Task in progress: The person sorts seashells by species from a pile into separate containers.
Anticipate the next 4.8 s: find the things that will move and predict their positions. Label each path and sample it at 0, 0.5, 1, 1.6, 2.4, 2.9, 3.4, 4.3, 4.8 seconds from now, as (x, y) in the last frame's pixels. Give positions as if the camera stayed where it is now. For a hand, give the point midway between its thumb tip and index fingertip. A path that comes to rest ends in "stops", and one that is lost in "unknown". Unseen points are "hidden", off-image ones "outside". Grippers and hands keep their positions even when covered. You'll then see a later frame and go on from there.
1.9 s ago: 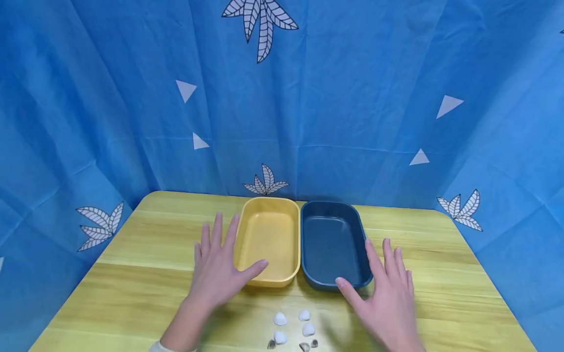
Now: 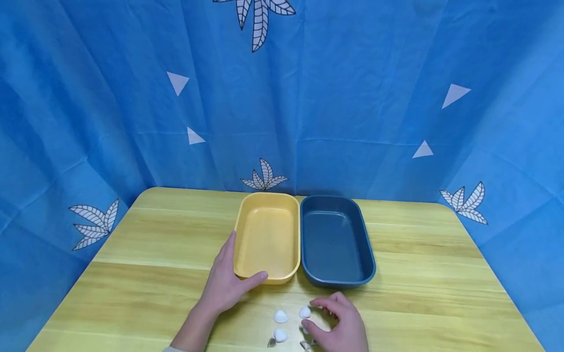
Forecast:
white seashell: (305, 312) (305, 312) (305, 311) (304, 313) (305, 313) (306, 312) (305, 313) (302, 268) (292, 250)
right hand: (307, 311) (305, 315) (304, 311) (304, 312) (305, 311) (306, 311) (305, 312) (302, 269) (292, 250)

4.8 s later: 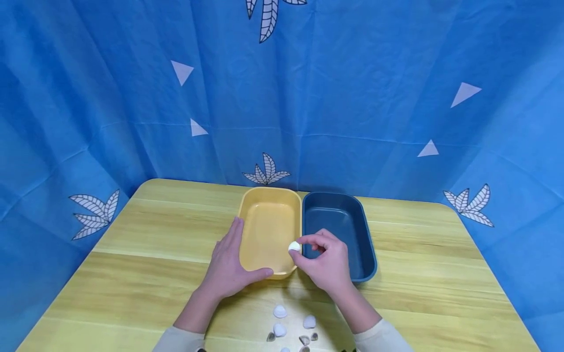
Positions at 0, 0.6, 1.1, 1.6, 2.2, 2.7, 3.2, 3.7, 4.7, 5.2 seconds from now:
white seashell: (294, 247) (284, 245) (284, 247) (282, 246) (280, 251) (280, 262) stops
right hand: (295, 247) (285, 245) (285, 246) (283, 246) (282, 248) (286, 245) (291, 262) (299, 281) (312, 304) (315, 308)

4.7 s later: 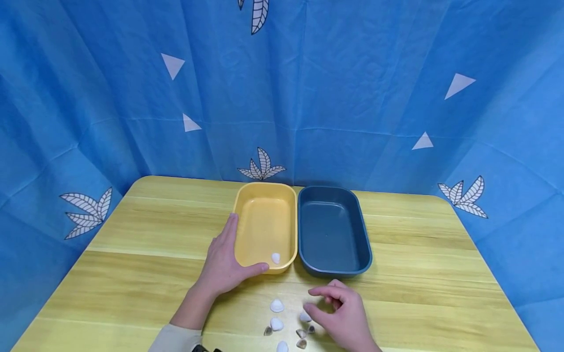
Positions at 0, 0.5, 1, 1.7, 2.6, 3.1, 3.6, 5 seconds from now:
right hand: (308, 299) (311, 303) (310, 310) (308, 314) (309, 317) (307, 309) stops

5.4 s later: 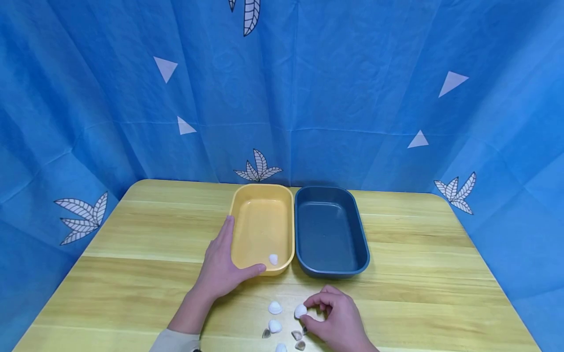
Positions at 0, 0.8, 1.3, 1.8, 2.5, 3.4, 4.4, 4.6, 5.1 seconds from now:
white seashell: (300, 311) (297, 311) (297, 304) (295, 284) (287, 246) (279, 227) (278, 230) (267, 246) (267, 246)
right hand: (303, 311) (301, 312) (301, 303) (300, 283) (292, 246) (283, 227) stops

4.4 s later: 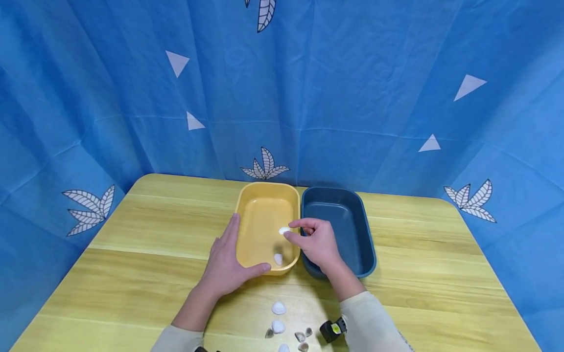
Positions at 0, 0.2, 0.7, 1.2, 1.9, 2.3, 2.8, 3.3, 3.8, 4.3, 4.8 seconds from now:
white seashell: (285, 231) (273, 246) stops
right hand: (288, 230) (290, 230) (292, 231) (290, 256) (288, 294) (286, 298) (282, 303) stops

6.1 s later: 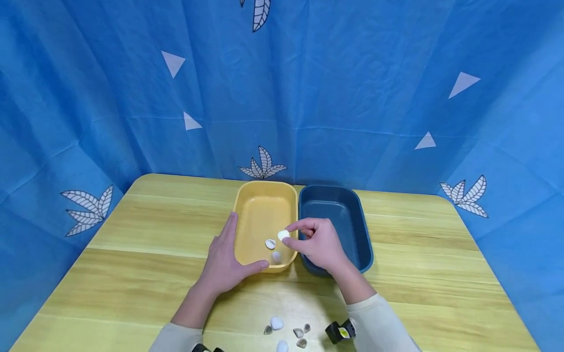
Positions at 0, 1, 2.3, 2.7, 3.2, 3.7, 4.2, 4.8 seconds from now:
right hand: (286, 235) (286, 230) (285, 267) (279, 296) (277, 306) (275, 316) (276, 321) (277, 320)

